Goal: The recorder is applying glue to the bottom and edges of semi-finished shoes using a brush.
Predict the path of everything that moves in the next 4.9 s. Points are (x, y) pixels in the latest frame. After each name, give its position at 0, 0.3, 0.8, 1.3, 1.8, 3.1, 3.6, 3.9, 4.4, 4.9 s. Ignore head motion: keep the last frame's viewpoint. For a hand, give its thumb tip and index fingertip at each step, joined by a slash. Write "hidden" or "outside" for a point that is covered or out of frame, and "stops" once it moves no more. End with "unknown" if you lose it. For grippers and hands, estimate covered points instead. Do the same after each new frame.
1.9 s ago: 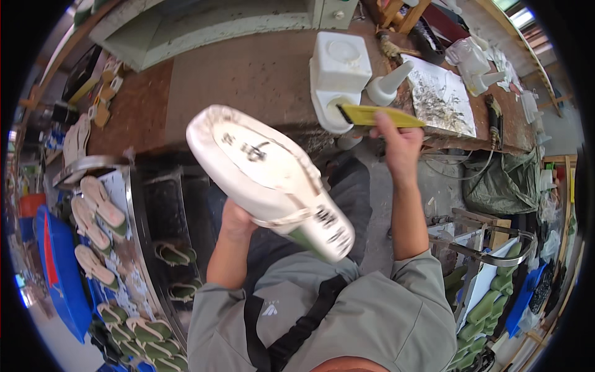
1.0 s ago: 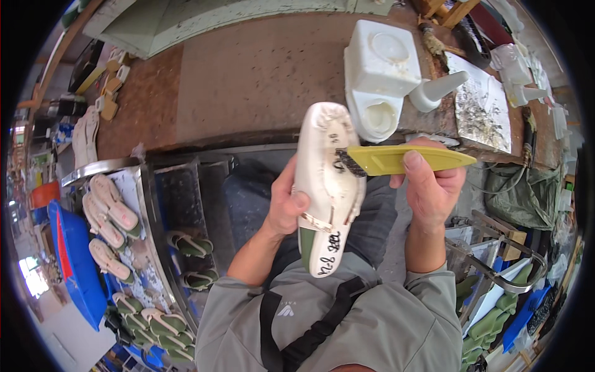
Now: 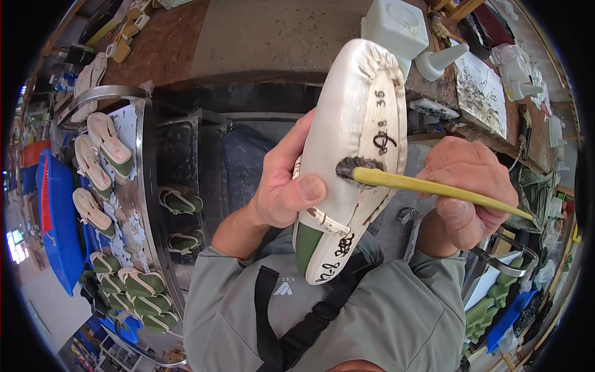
yellow-handled glue brush: (432, 189) (427, 213) (424, 243) (423, 235) (418, 248) (403, 275) (469, 273) (432, 303) (459, 103) (475, 220)
cream and green shoe with black handwriting: (351, 160) (351, 171) (349, 176) (335, 184) (321, 182) (288, 149) (309, 149) (294, 140) (309, 165) (308, 157)
left hand: (319, 186)/(336, 108) (316, 178)/(336, 108) (313, 165)/(326, 103) (295, 171)/(310, 102) (247, 154)/(290, 127) (208, 147)/(228, 91) (226, 100)/(279, 59) (214, 111)/(255, 97) (227, 170)/(279, 101) (257, 204)/(287, 110)
right hand: (428, 203)/(435, 176) (422, 226)/(431, 201) (417, 254)/(422, 235) (427, 246)/(432, 221) (416, 263)/(429, 240) (417, 279)/(418, 253) (472, 290)/(458, 277) (420, 292)/(422, 280) (460, 106)/(434, 86) (469, 233)/(467, 209)

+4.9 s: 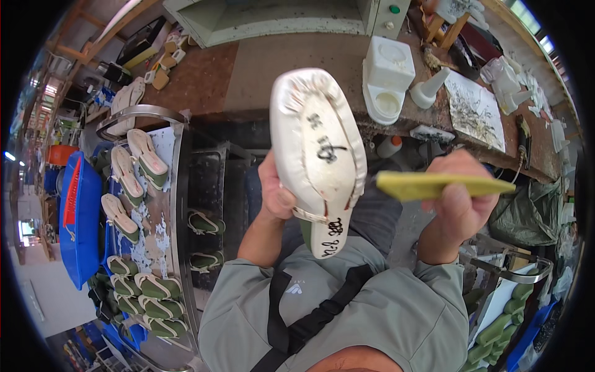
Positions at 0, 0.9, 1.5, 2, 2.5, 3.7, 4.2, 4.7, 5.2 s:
yellow-handled glue brush: (442, 186) (438, 149) (397, 187) (398, 205) (410, 216) (392, 240) (390, 235) (474, 106) (458, 148)
cream and green shoe with black handwriting: (319, 163) (336, 186) (332, 179) (334, 177) (338, 178) (315, 166) (310, 163) (313, 187) (310, 190)
left hand: (281, 189)/(304, 132) (321, 237)/(313, 155) (316, 222)/(312, 144) (311, 186)/(322, 135) (303, 158)/(323, 127) (261, 156)/(288, 126) (244, 168)/(290, 122) (243, 213)/(305, 140) (244, 233)/(306, 136)
right hand: (439, 196)/(434, 179) (434, 162)/(432, 137) (397, 204)/(397, 174) (405, 219)/(400, 193) (414, 231)/(412, 209) (387, 241)/(386, 226) (385, 233)/(385, 223) (472, 113)/(454, 99) (457, 142)/(446, 123)

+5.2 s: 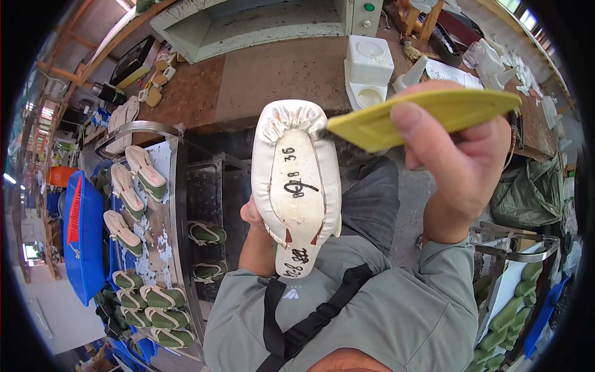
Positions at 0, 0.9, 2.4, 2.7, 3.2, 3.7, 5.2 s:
yellow-handled glue brush: (420, 116) (398, 228) (319, 139) (307, 143) (352, 140) (388, 137) (388, 110)
cream and green shoe with black handwriting: (297, 186) (286, 160) (204, 179) stops
cream and green shoe with pink print: (206, 232) (206, 232) hidden (221, 236) (246, 215) (296, 171) (321, 165)
left hand: (235, 230)/(286, 135) (238, 134)/(281, 110) (209, 190)/(204, 193) (209, 211)/(203, 214) (231, 207)/(234, 190) (326, 218)/(283, 118) (294, 142)/(312, 128)
right hand: (416, 109)/(405, 95) (396, 224)/(391, 215) (315, 138)/(316, 140) (303, 142)/(305, 143) (355, 142)/(345, 136) (406, 150)/(376, 136) (382, 108)/(382, 105)

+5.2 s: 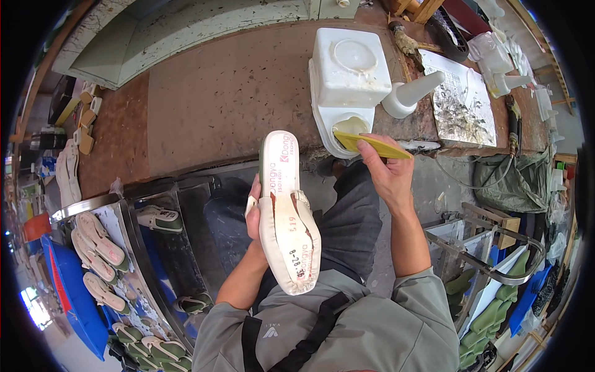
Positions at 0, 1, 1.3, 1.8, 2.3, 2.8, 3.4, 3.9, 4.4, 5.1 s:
yellow-handled glue brush: (372, 146) (373, 253) (367, 322) (350, 362) outside (359, 368) (345, 367) (344, 364) outside (374, 144)
cream and green shoe with pink print: (285, 214) (294, 278) (294, 312) (292, 330) (299, 322) (299, 322) (293, 299) (274, 300) (276, 279) (256, 200)
left hand: (246, 200)/(267, 170) (253, 286)/(286, 220) (258, 328)/(290, 255) (254, 336)/(268, 288) (248, 333)/(250, 282) (243, 338)/(246, 268) (256, 296)/(249, 280) (282, 283)/(232, 308) (284, 246)/(222, 278) (292, 195)/(229, 163)
right hand: (363, 145)/(363, 137) (360, 247)/(366, 229) (361, 328)/(363, 305) (350, 368)/(350, 353) outside/(355, 366) (355, 369)/(355, 364) (345, 368)/(340, 361) outside/(342, 371) (341, 363)/(347, 354) (365, 142)/(365, 136)

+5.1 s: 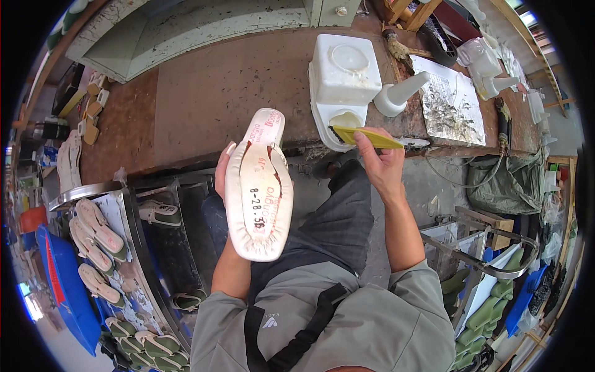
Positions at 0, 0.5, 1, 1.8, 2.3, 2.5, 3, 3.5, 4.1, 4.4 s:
yellow-handled glue brush: (366, 139) (371, 141) (346, 280) (353, 342) (357, 344) (358, 344) (360, 344) (362, 316) (333, 322) (345, 340)
cream and green shoe with pink print: (258, 184) (267, 187) (288, 233) (311, 265) (318, 277) (322, 278) (324, 279) (297, 272) (285, 272) (285, 280)
left hand: (292, 183)/(237, 148) (266, 176)/(242, 152) (300, 220)/(245, 198) (318, 264)/(285, 220) (328, 288)/(313, 229) (330, 288)/(319, 230) (336, 304)/(335, 237) (314, 281)/(270, 219) (305, 268)/(250, 229) (306, 283)/(263, 232)
right hand: (359, 136)/(358, 131) (369, 136)/(364, 137) (346, 280)/(341, 266) (351, 345)/(347, 337) (354, 347)/(350, 340) (357, 345)/(353, 342) (361, 350)/(354, 343) (371, 324)/(355, 302) (328, 324)/(321, 309) (344, 345)/(336, 330)

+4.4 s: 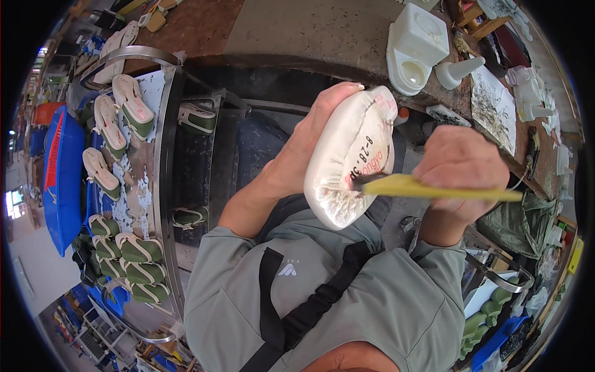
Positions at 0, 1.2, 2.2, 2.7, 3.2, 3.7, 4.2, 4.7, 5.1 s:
yellow-handled glue brush: (435, 190) (432, 87) (431, 211) (434, 229) (442, 226) (445, 149) (453, 206) (446, 151) (436, 88)
cream and green shoe with pink print: (351, 155) (334, 82) (368, 171) (375, 184) (376, 186) (362, 174) (366, 163) (361, 140) (333, 90)
left hand: (367, 169)/(352, 91) (360, 101)/(320, 43) (379, 203)/(384, 126) (374, 231)/(396, 151) (371, 243)/(405, 158) (373, 221)/(394, 145) (375, 218)/(400, 193) (360, 202)/(383, 153) (290, 75)/(326, 60)
right hand: (431, 201)/(430, 172) (428, 83)/(423, 83) (430, 227)/(433, 195) (426, 244)/(434, 218) (444, 253)/(439, 214) (446, 169)/(441, 145) (443, 239)/(447, 206) (450, 161)/(450, 150) (432, 85)/(430, 83)

